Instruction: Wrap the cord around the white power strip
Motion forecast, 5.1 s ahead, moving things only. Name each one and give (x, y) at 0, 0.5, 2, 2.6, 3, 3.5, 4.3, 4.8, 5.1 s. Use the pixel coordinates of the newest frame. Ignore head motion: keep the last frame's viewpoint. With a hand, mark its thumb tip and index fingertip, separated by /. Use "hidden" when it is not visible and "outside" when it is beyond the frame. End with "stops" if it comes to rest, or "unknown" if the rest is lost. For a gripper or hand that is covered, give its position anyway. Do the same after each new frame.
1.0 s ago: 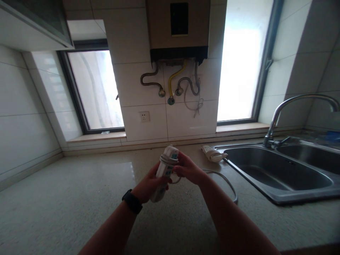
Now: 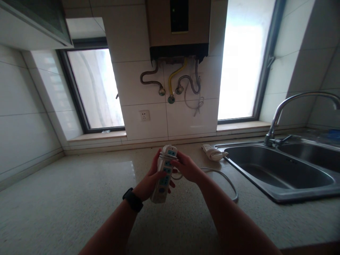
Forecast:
white power strip with cord: (164, 174) (163, 173) (163, 173) (164, 177) (163, 180) (169, 170) (166, 177) (169, 166) (164, 168)
left hand: (166, 172)/(160, 153) (161, 164)/(159, 153) (169, 170)/(158, 152) (165, 173)/(166, 158) (162, 175)/(173, 172) (173, 175)/(160, 151) (163, 163)/(163, 157) (174, 181)/(162, 154) (169, 174)/(159, 151)
right hand: (170, 163)/(168, 157) (168, 163)/(166, 157) (172, 160)/(168, 156) (171, 162)/(172, 153) (169, 167)/(168, 156) (169, 161)/(175, 150) (166, 165)/(171, 152) (166, 160)/(174, 151) (168, 163)/(169, 147)

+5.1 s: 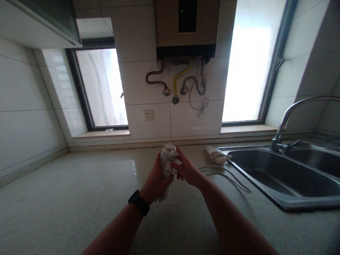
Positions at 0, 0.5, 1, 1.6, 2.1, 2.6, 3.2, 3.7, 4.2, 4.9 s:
white power strip with cord: (167, 169) (166, 170) (169, 176) (170, 183) (176, 167) (173, 171) (172, 170) (169, 170) stops
left hand: (172, 175)/(163, 151) (172, 175)/(163, 152) (172, 184)/(172, 161) (170, 192)/(181, 173) (178, 178)/(176, 161) (176, 176)/(177, 164) (175, 172)/(169, 155) (169, 168)/(169, 155) (168, 169)/(169, 156) (171, 169)/(170, 159)
right hand: (172, 164)/(173, 148) (175, 162)/(173, 147) (176, 169)/(173, 153) (181, 184)/(169, 162) (174, 162)/(176, 163) (175, 167)/(176, 165) (175, 162)/(175, 162) stops

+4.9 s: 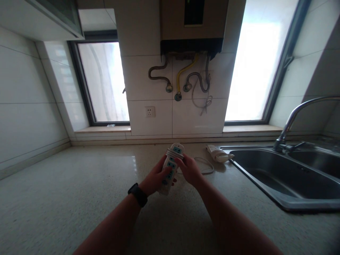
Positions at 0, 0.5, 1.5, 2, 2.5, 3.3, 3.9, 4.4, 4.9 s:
white power strip with cord: (171, 168) (170, 160) (169, 171) (170, 175) (176, 167) (170, 159) (169, 160) (168, 161) (167, 165)
left hand: (172, 166)/(171, 156) (172, 176)/(167, 152) (168, 183)/(175, 170) (163, 185)/(175, 184) (174, 170)/(173, 158) (167, 174)/(163, 148) (168, 175)/(164, 148) (167, 174)/(164, 149) (170, 176)/(172, 155)
right hand: (175, 158)/(175, 160) (173, 158)/(174, 157) (177, 163)/(180, 152) (176, 170)/(175, 163) (177, 158)/(179, 156) (171, 163)/(172, 158) (174, 165)/(171, 160) (173, 162)/(171, 162) (175, 161)/(171, 157)

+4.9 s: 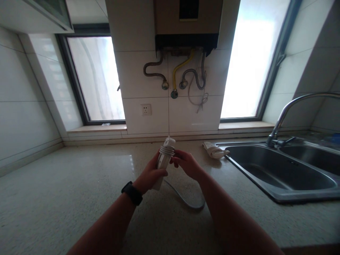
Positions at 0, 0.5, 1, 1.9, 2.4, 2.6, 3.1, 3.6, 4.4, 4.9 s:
white power strip with cord: (164, 162) (165, 166) (165, 170) (169, 161) (166, 161) stops
left hand: (166, 174)/(168, 153) (166, 178)/(171, 164) (160, 182)/(173, 171) (168, 162)/(165, 149) (164, 159)/(163, 147) (163, 159)/(162, 148) (164, 159)/(162, 149) (166, 161)/(163, 148) (162, 158)/(162, 149) (162, 159)/(166, 151)
right hand: (172, 159)/(168, 155) (173, 161)/(172, 156) (174, 165)/(172, 162) (174, 155)/(172, 154) (175, 154)/(170, 152) (174, 155)/(169, 151) (174, 155)/(170, 152) (172, 155)/(172, 153) (176, 152)/(170, 149) (177, 155)/(172, 149)

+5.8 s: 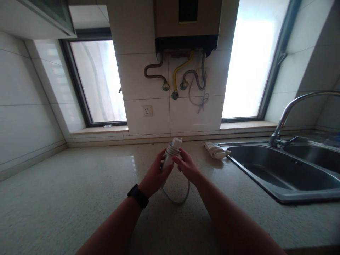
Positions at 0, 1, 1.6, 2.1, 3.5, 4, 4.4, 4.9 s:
white power strip with cord: (169, 158) (168, 157) (169, 157) (166, 156) (166, 163) (168, 161) (168, 157) (162, 156)
left hand: (172, 166)/(167, 150) (171, 168)/(166, 149) (169, 169)/(167, 147) (167, 168)/(164, 147) (166, 165)/(170, 156) (167, 161)/(164, 149) (173, 173)/(160, 148) (165, 165)/(157, 145)

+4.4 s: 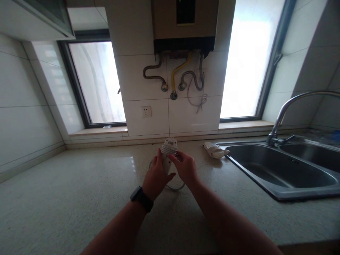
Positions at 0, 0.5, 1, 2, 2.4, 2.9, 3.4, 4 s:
white power strip with cord: (167, 157) (161, 156) (164, 159) (162, 153) (159, 153) (159, 152) (161, 157) (167, 164)
left hand: (173, 173)/(159, 148) (165, 165)/(156, 145) (168, 166)/(163, 146) (166, 162)/(155, 143) (161, 163)/(155, 144) (161, 161)/(154, 143) (165, 160)/(157, 145) (164, 170)/(171, 156)
right hand: (170, 155)/(171, 152) (171, 154)/(168, 148) (174, 154)/(172, 148) (175, 151)/(177, 154) (173, 152)/(176, 155) (172, 153)/(175, 156) (173, 152)/(176, 157) (176, 162)/(170, 153)

